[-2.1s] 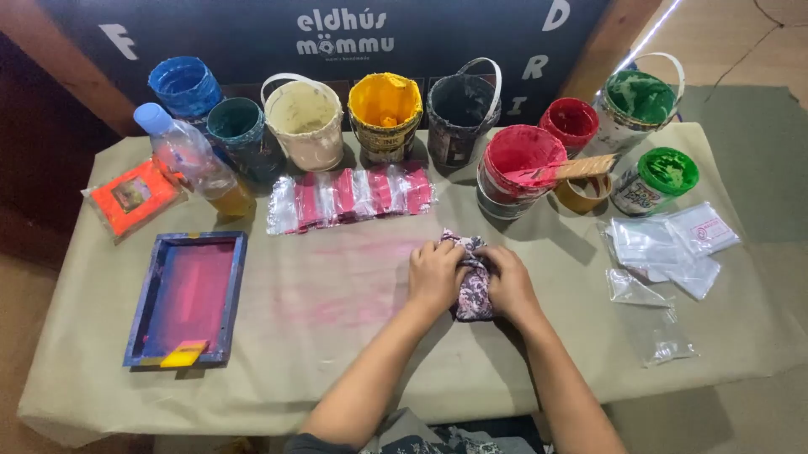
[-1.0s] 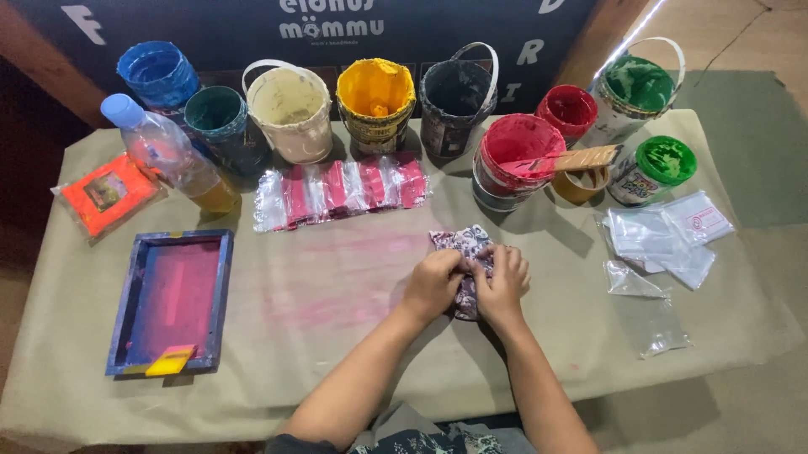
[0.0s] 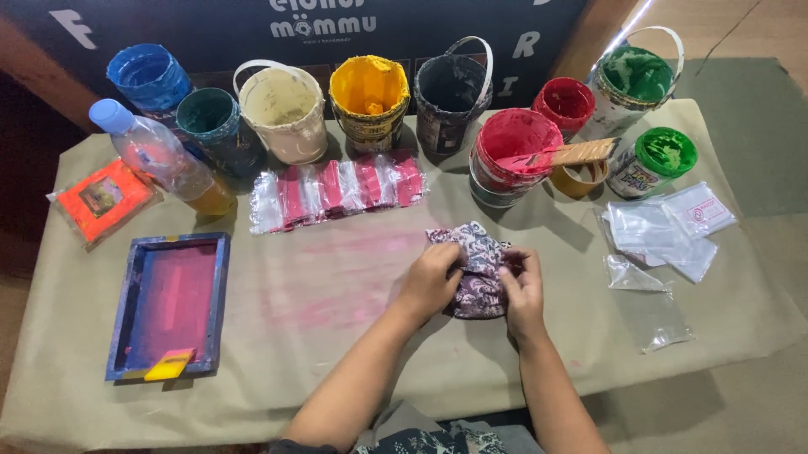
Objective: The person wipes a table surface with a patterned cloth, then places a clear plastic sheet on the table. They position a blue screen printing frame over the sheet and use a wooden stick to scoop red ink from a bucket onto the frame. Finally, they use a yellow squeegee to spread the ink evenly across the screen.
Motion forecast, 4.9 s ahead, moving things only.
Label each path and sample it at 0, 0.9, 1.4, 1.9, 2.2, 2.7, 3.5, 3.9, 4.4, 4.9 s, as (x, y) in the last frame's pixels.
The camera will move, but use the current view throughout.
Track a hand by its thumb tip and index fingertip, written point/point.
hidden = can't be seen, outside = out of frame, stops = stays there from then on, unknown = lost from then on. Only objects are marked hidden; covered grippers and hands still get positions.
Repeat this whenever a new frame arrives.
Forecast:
purple and white patterned cloth: (476, 270) (470, 271) (473, 275) (470, 274) (470, 271) (485, 291) (473, 278) (482, 242) (484, 256) (480, 304)
left hand: (458, 271)/(461, 265) (462, 274)/(465, 267) (458, 274)/(472, 252) (462, 272)/(459, 263) (457, 265)/(454, 258) (478, 309)/(484, 284) (476, 299)/(469, 252) (487, 255)/(475, 220) (488, 268)/(470, 236) (485, 320)/(469, 280)
right hand: (503, 269)/(506, 250) (477, 276)/(474, 258) (489, 277)/(494, 245) (482, 287)/(484, 237) (485, 290)/(481, 261) (476, 333)/(485, 311) (468, 316)/(478, 262) (472, 268)/(484, 229) (477, 280)/(484, 245) (474, 335)/(480, 286)

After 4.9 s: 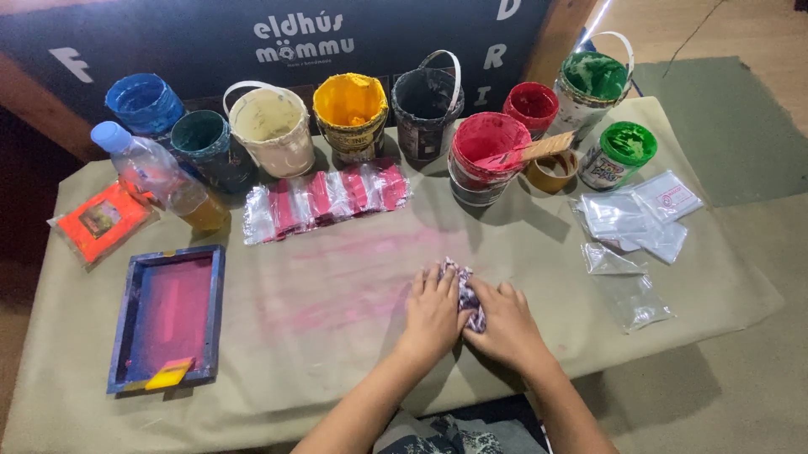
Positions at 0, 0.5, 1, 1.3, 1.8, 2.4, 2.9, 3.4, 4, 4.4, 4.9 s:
purple and white patterned cloth: (467, 298) (469, 284) (471, 246) (470, 259) (492, 310) (510, 241) (519, 289) (461, 313) (407, 327) (382, 330) (310, 340)
left hand: (474, 313)/(456, 276) (477, 301)/(461, 260) (475, 256)/(458, 223) (476, 271)/(458, 238) (494, 326)/(481, 281) (511, 249)/(498, 217) (521, 305)/(506, 266) (464, 333)/(444, 295) (416, 344)/(394, 306) (389, 347)/(367, 310) (315, 359)/(291, 329)
right hand: (463, 327)/(465, 280) (463, 311)/(470, 268) (464, 269)/(469, 229) (464, 284)/(469, 241) (481, 337)/(492, 290) (498, 262)/(510, 222) (509, 319)/(518, 270) (456, 348)/(449, 293) (399, 359)/(396, 304) (373, 361)/(367, 309) (308, 370)/(289, 316)

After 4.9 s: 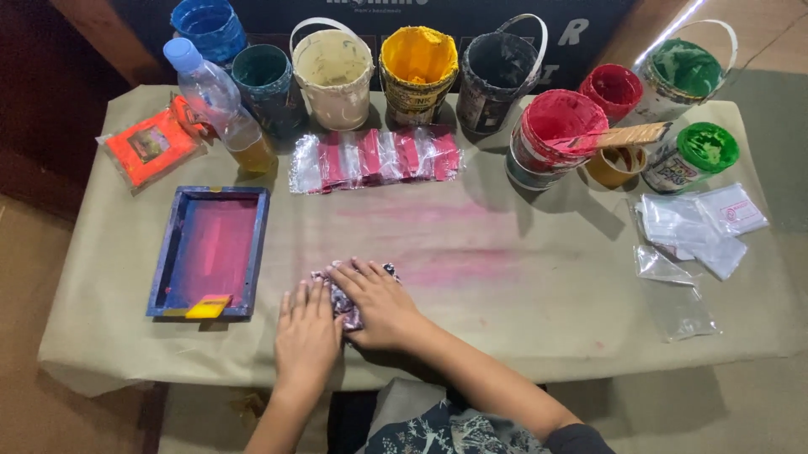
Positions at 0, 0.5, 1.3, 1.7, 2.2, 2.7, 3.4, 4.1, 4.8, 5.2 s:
purple and white patterned cloth: (343, 298) (352, 303) (486, 285) (516, 280) (463, 292) (367, 290) (363, 232) (482, 218) (555, 243) (556, 252)
left hand: (344, 316)/(325, 284) (351, 315)/(340, 280) (485, 298)/(481, 265) (514, 291)/(510, 260) (464, 306)/(452, 273) (363, 301)/(351, 272) (358, 234)/(353, 208) (474, 221)/(473, 196) (544, 241)/(551, 220) (547, 256)/(551, 232)
right hand: (341, 326)/(328, 271) (357, 330)/(349, 279) (479, 319)/(488, 269) (505, 308)/(514, 253) (458, 325)/(452, 266) (368, 320)/(350, 268) (363, 248)/(358, 206) (477, 240)/(479, 194) (548, 267)/(558, 221) (546, 275)/(557, 232)

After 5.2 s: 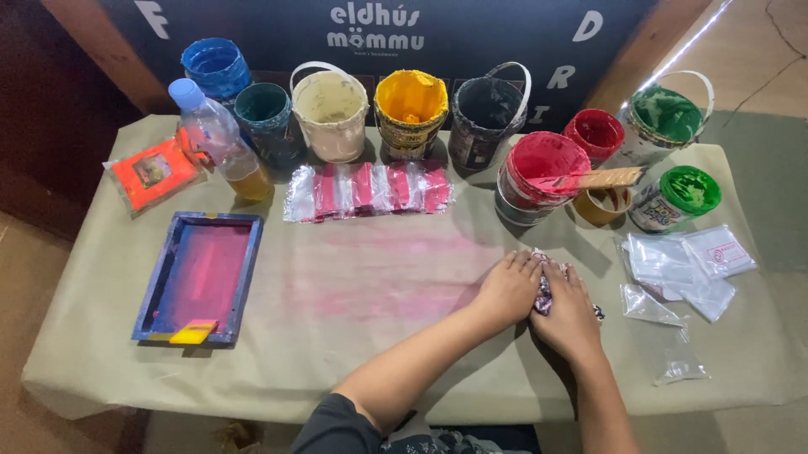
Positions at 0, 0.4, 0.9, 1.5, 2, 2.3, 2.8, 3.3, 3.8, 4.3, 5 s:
purple and white patterned cloth: (543, 286) (479, 271) (371, 264) (314, 292) (324, 316) (357, 321) (438, 318) (521, 319) (524, 279) (447, 255) (321, 289)
left hand: (536, 290)/(539, 265) (471, 275)/(472, 251) (371, 274)/(360, 246) (318, 308)/(296, 291) (319, 335)/(303, 312) (362, 333)/(336, 306) (439, 331)/(421, 295) (521, 332)/(518, 293) (519, 289)/(517, 258) (443, 259)/(436, 231) (312, 309)/(300, 284)
right hand: (532, 309)/(543, 266) (467, 299)/(473, 248) (363, 294)/(355, 242) (315, 325)/(282, 284) (322, 352)/(293, 309) (352, 354)/(329, 304) (422, 356)/(420, 292) (504, 346)/(520, 291) (507, 305)/(520, 256) (435, 280)/(436, 227) (314, 323)/(288, 276)

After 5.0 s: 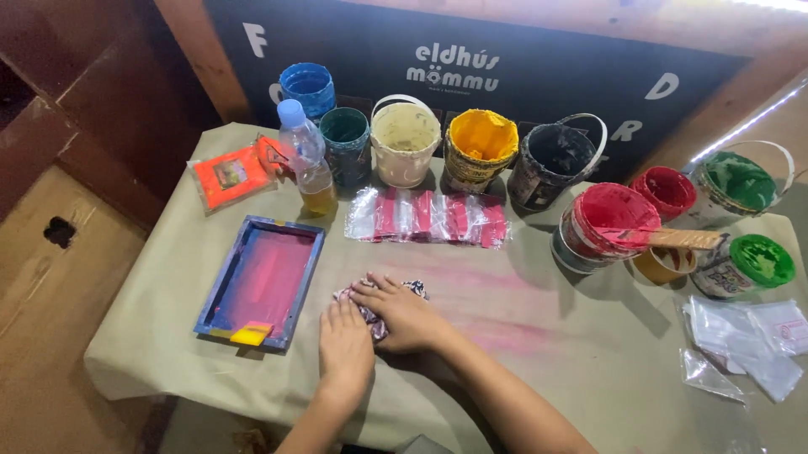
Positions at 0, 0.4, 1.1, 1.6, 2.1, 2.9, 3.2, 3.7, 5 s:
purple and white patterned cloth: (374, 310) (375, 330) (484, 298) (562, 312) (591, 358) (469, 345) (387, 342) (347, 279) (339, 355)
left hand: (359, 328)/(350, 301) (370, 346)/(351, 317) (478, 307)/(468, 275) (555, 321)/(551, 288) (583, 366)/(581, 329) (465, 362)/(454, 319) (386, 357)/(367, 321) (329, 291)/(328, 275) (332, 370)/(317, 344)
right hand: (369, 344)/(348, 293) (371, 363)/(351, 314) (479, 329)/(474, 276) (546, 340)/(556, 289) (571, 385)/(589, 331) (453, 379)/(456, 323) (377, 378)/(365, 320) (337, 310)/(331, 268) (340, 395)/(314, 344)

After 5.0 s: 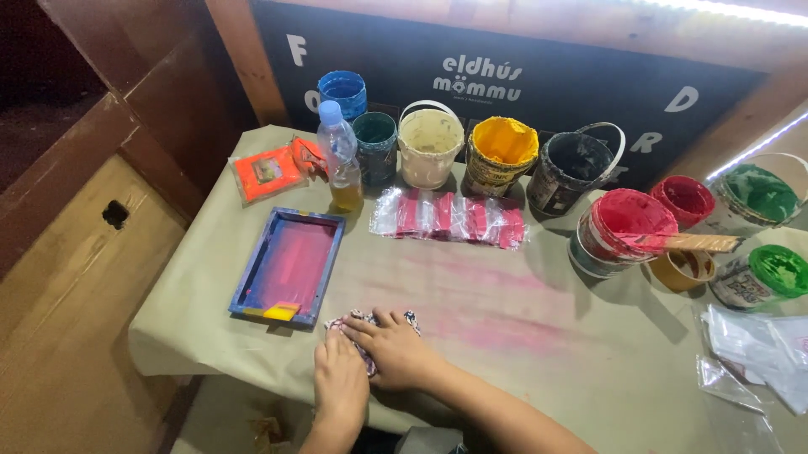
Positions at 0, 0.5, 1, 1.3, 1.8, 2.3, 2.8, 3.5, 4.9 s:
purple and white patterned cloth: (364, 343) (374, 300) (424, 277) (491, 287) (586, 320) (562, 320) (539, 287) (534, 280) (500, 293)
left hand: (355, 358)/(342, 333) (361, 310)/(357, 285) (411, 279)/(412, 264) (478, 288)/(478, 272) (570, 318)/(574, 301) (547, 323)/(547, 302) (526, 281)/(531, 266) (522, 267)/(527, 261) (488, 288)/(488, 283)
right hand: (363, 378)/(341, 328) (369, 325)/(359, 280) (421, 301)/(415, 261) (487, 313)/(482, 270) (582, 343)/(585, 297) (558, 344)/(555, 295) (529, 303)/(537, 262) (523, 289)/(531, 264) (488, 312)/(494, 272)

